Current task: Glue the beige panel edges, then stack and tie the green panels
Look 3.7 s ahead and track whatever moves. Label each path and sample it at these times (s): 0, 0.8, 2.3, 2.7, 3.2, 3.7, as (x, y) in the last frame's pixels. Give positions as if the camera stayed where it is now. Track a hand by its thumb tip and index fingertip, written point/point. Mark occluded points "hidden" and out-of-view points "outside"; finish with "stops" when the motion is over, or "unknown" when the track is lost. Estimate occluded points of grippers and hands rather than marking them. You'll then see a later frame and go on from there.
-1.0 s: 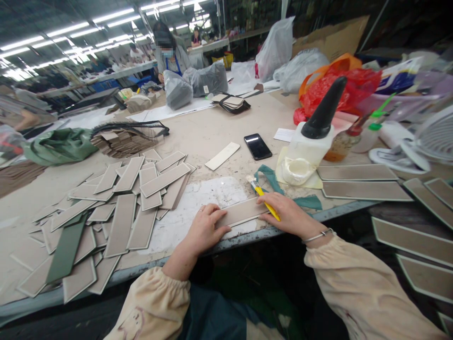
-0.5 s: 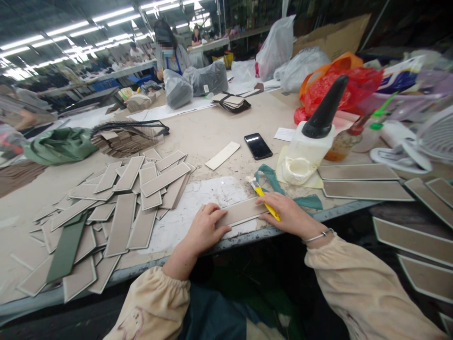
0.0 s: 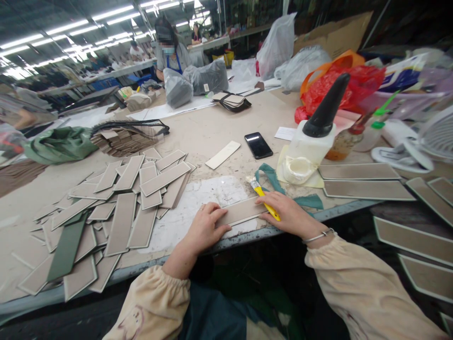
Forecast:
yellow-handled glue brush: (266, 200) (266, 201) (238, 221) (259, 208) (258, 207) (269, 189)
beige panel with white border: (242, 212) (242, 212) (246, 209) (241, 211) (238, 215) (222, 221)
left hand: (230, 227)/(227, 212) (230, 227)/(228, 213) (230, 225)/(228, 217) (225, 220)/(224, 210) (229, 225)/(222, 211) (200, 215)/(198, 216)
right hand: (262, 215)/(257, 205) (262, 215)/(256, 204) (235, 240)/(233, 225) (252, 224)/(252, 210) (253, 224)/(251, 211) (254, 206)/(259, 195)

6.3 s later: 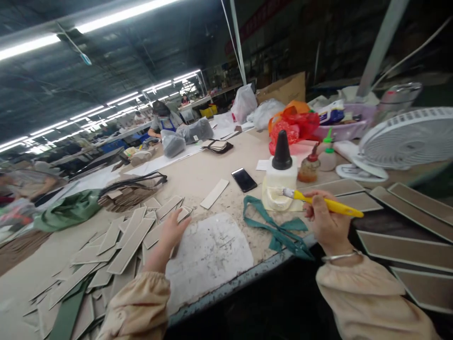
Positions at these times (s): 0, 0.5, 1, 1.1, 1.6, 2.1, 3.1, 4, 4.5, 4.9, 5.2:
yellow-handled glue brush: (319, 201) (293, 196) (302, 197) (308, 197) (282, 216) (231, 249) (248, 232) (229, 256) (255, 233) (277, 213) (265, 220)
cream rectangular panel: (214, 194) (216, 191) (210, 196) (208, 202) (228, 250) (222, 253) stops
left hand: (188, 217)/(182, 210) (210, 204)/(205, 201) (200, 201)/(199, 201) (197, 207)/(195, 206) (208, 261)/(206, 253) (210, 284)/(216, 279) (212, 284)/(214, 283) stops
right hand: (317, 196)/(306, 197) (284, 195)/(284, 195) (296, 191)/(293, 196) (300, 191)/(296, 195) (281, 206)/(276, 211) (221, 247)/(223, 252) (239, 231)/(242, 233) (221, 256)/(223, 262) (247, 231)/(251, 234) (270, 208)/(269, 212) (262, 212)/(261, 216)

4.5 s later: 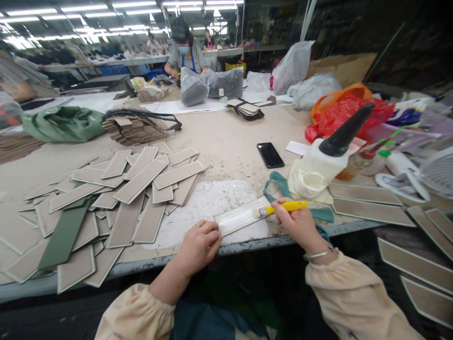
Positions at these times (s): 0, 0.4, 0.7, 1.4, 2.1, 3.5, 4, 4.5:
yellow-handled glue brush: (282, 208) (321, 197) (305, 199) (254, 218) (254, 215) (285, 202) (299, 204) (317, 198)
left hand: (220, 237)/(222, 240) (220, 237)/(221, 240) (219, 237)/(222, 238) (220, 236)/(222, 238) (220, 236)/(222, 239) (221, 234)/(221, 240) (219, 235)/(219, 241) (189, 197)/(189, 195)
right hand: (275, 204)/(274, 208) (316, 189)/(308, 192) (307, 190)/(298, 194) (252, 214)/(250, 217) (251, 211)/(249, 216) (279, 198)/(276, 202) (290, 199)/(288, 206) (310, 192)/(304, 192)

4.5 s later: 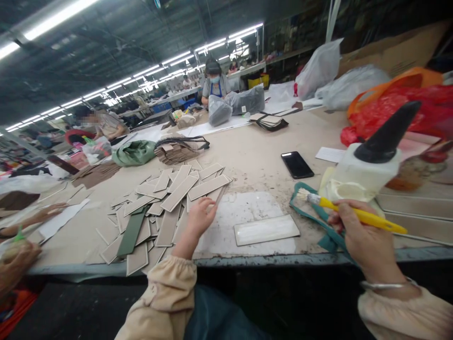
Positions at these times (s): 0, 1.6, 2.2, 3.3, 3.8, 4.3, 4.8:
yellow-handled glue brush: (350, 212) (333, 220) (328, 223) (320, 219) (304, 221) (301, 221) (300, 221)
beige panel with white border: (209, 187) (219, 190) hidden (276, 227) (266, 229) stops
left hand: (215, 208)/(216, 206) (213, 204)/(204, 205) unknown
right hand: (340, 205)/(335, 205) (322, 216)/(318, 212) (315, 219)/(308, 215) (303, 218)/(311, 219) (289, 222)/(295, 222) stops

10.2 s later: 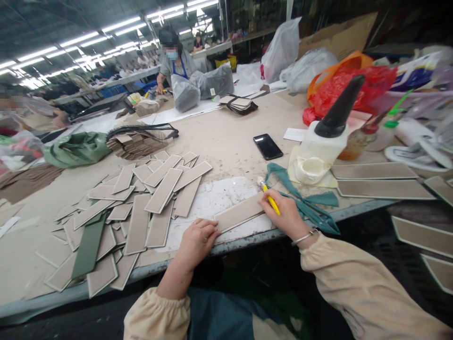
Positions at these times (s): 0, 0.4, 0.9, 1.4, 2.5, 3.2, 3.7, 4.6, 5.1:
yellow-handled glue brush: (270, 198) (271, 197) (269, 196) (268, 196) (257, 208) (270, 199) (285, 194) (291, 194) (265, 220)
beige panel with white border: (240, 213) (240, 213) (238, 214) (238, 213) (239, 212) (243, 213) (248, 213) (243, 202) (216, 211)
left hand: (218, 231)/(217, 236) (219, 231)/(217, 237) (219, 231)/(218, 236) (219, 231)/(218, 236) (219, 230)/(218, 235) (227, 227)/(223, 216) (226, 214)/(222, 207) (214, 202)/(215, 202) (203, 196)/(214, 185)
right hand: (263, 202)/(263, 202) (263, 202)/(264, 200) (263, 200)/(263, 199) (262, 201)/(262, 198) (250, 226)/(249, 212) (266, 209)/(262, 204) (273, 201)/(278, 196) (279, 198)/(285, 195) (253, 221)/(260, 219)

